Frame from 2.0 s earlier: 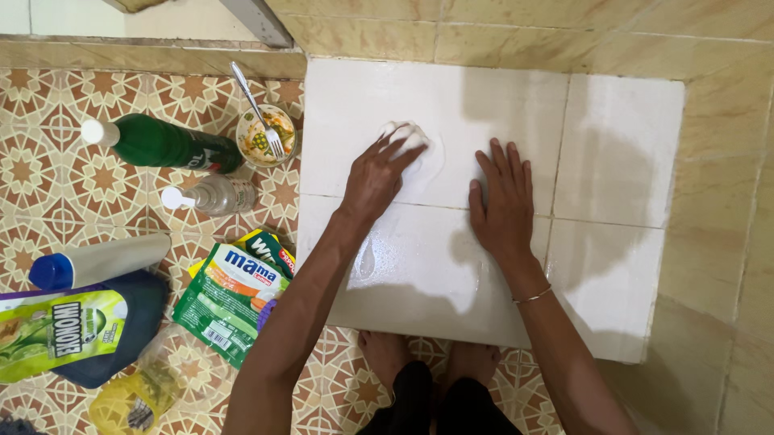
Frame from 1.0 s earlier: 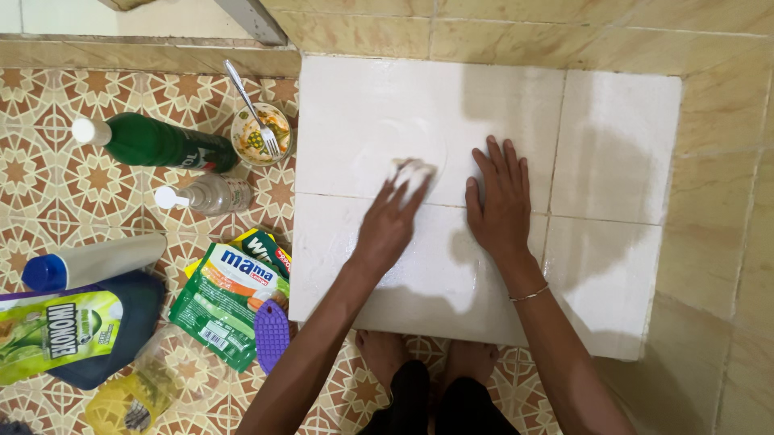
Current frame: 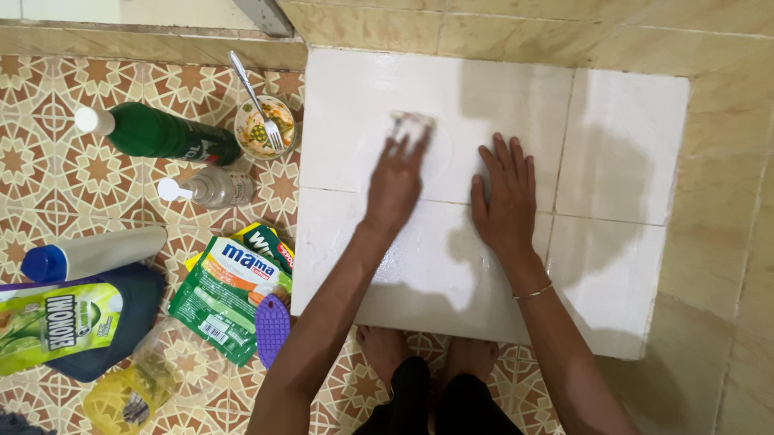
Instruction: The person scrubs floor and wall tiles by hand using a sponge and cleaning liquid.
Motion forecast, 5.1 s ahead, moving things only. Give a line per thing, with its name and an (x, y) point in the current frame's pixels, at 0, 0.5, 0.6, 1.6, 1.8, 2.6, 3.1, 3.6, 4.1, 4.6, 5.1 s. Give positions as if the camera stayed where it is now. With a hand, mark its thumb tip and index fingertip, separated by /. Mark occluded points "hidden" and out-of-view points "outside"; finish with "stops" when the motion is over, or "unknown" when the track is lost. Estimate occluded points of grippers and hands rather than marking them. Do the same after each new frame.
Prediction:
soapy yellow and green sponge: (411, 127) (377, 134) (386, 129) (319, 159) (341, 127) (396, 97) (332, 111) (437, 68) (433, 65) (419, 31) (418, 24)
left hand: (399, 163)/(425, 126) (378, 164)/(388, 128) (386, 167)/(398, 129) (329, 188)/(328, 153) (351, 159)/(351, 123) (395, 137)/(409, 98) (342, 137)/(338, 105) (429, 107)/(450, 68) (428, 94)/(443, 63) (424, 59)/(434, 19) (432, 55)/(433, 33)

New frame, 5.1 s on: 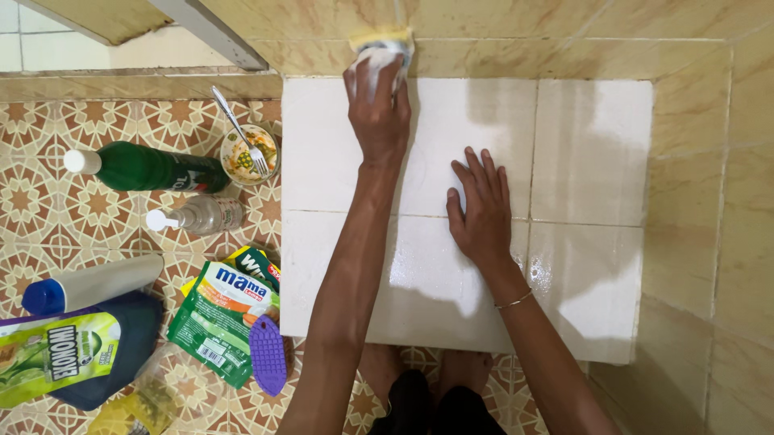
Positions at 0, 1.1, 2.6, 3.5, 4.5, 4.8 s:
soapy yellow and green sponge: (382, 50) (400, 59) (376, 76) (380, 60) (301, 55) (308, 67)
left hand: (399, 77)/(397, 58) (402, 65)/(382, 54) (372, 77)/(359, 75) (374, 59)/(359, 50) (290, 52)/(274, 43) (294, 67)/(279, 57)

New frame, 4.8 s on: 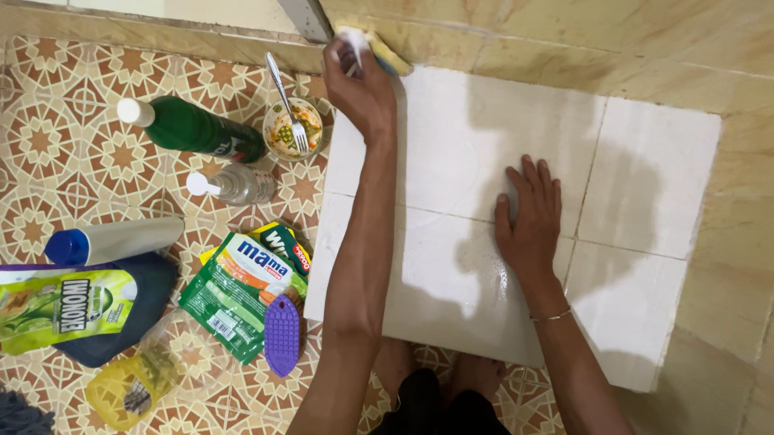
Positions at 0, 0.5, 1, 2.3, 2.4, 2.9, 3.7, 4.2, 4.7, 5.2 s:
soapy yellow and green sponge: (375, 50) (372, 45) (358, 43) (395, 49) (380, 53) (374, 57) (370, 54) (431, 59) (469, 64) (470, 56)
left hand: (362, 47)/(348, 35) (376, 61)/(347, 39) (373, 54)/(337, 31) (403, 65)/(384, 53) (387, 63)/(369, 50) (393, 71)/(366, 54) (366, 66)/(359, 51) (431, 80)/(422, 62) (468, 85)/(457, 58) (471, 73)/(460, 50)

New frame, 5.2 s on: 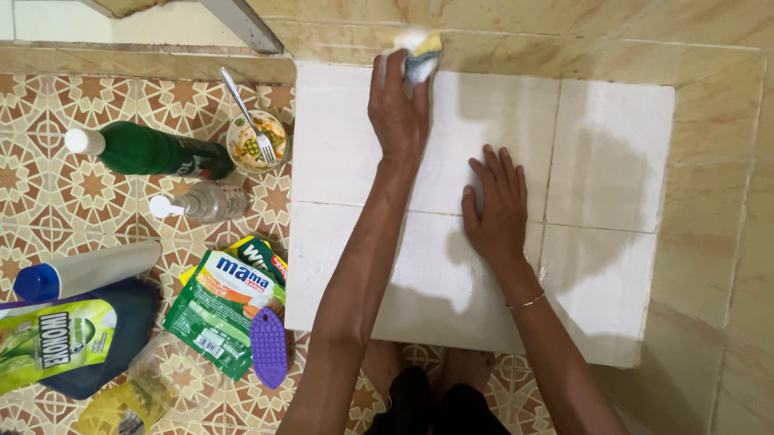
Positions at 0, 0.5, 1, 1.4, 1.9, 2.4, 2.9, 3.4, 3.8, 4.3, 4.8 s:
soapy yellow and green sponge: (418, 56) (424, 48) (425, 46) (391, 44) (324, 42) (326, 61) (426, 70) (462, 78) (463, 71) (509, 72) (507, 69)
left hand: (422, 72)/(407, 51) (427, 69)/(418, 46) (428, 65)/(415, 44) (398, 62)/(379, 36) (327, 50)/(308, 31) (337, 68)/(317, 56) (429, 89)/(419, 69) (417, 111)/(423, 91) stops
right hand: (471, 189)/(473, 163) (471, 189)/(474, 162) (470, 189)/(473, 162) (471, 190)/(473, 163) (471, 190)/(473, 165) (471, 191)/(474, 166) (472, 190)/(475, 163) (490, 139)/(509, 121) (454, 84)/(474, 80) (505, 90)/(529, 85) (489, 71)/(517, 70)

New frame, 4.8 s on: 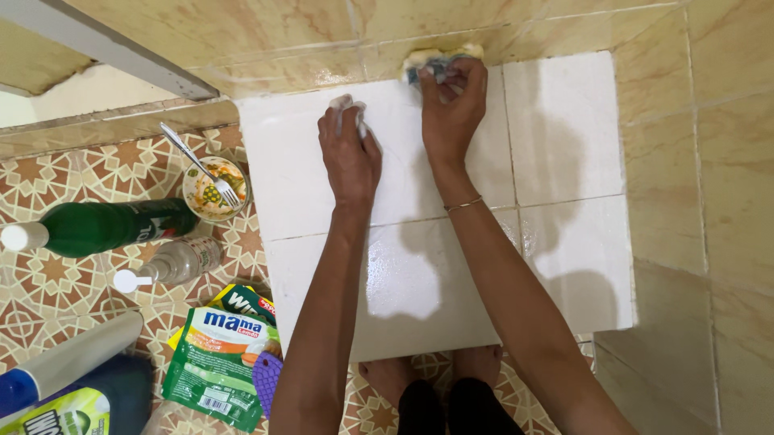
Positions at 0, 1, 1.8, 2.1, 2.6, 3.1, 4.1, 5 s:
soapy yellow and green sponge: (438, 66) (444, 66) (448, 68) (448, 60) (444, 54) (419, 49) (390, 59) (386, 61)
right hand: (421, 72)/(448, 66) (437, 66)/(471, 64) (441, 66)/(475, 63) (449, 67)/(475, 54) (442, 62)/(471, 44) (425, 59)/(441, 48) (391, 71)/(406, 62) (386, 70)/(398, 59)

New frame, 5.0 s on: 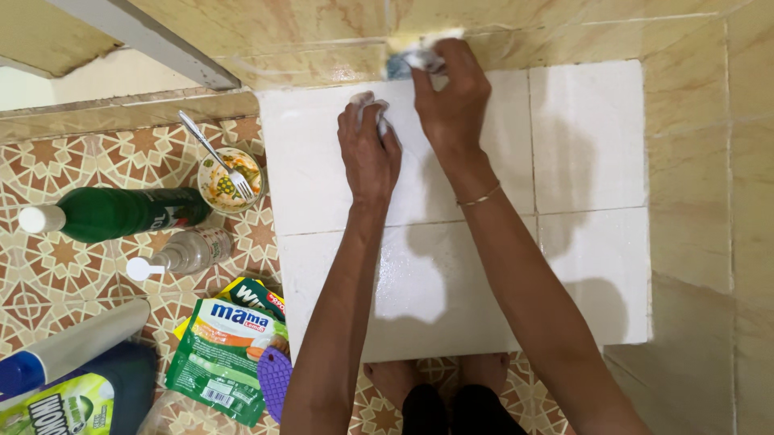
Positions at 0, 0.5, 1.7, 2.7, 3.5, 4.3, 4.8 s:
soapy yellow and green sponge: (418, 57) (515, 47) (542, 47) (518, 62) (514, 57) (518, 72) (517, 68)
right hand: (417, 66)/(431, 55) (525, 57)/(541, 46) (531, 38)/(574, 40) (521, 61)/(539, 62) (523, 56)/(536, 51) (522, 84)/(542, 71) (527, 82)/(538, 65)

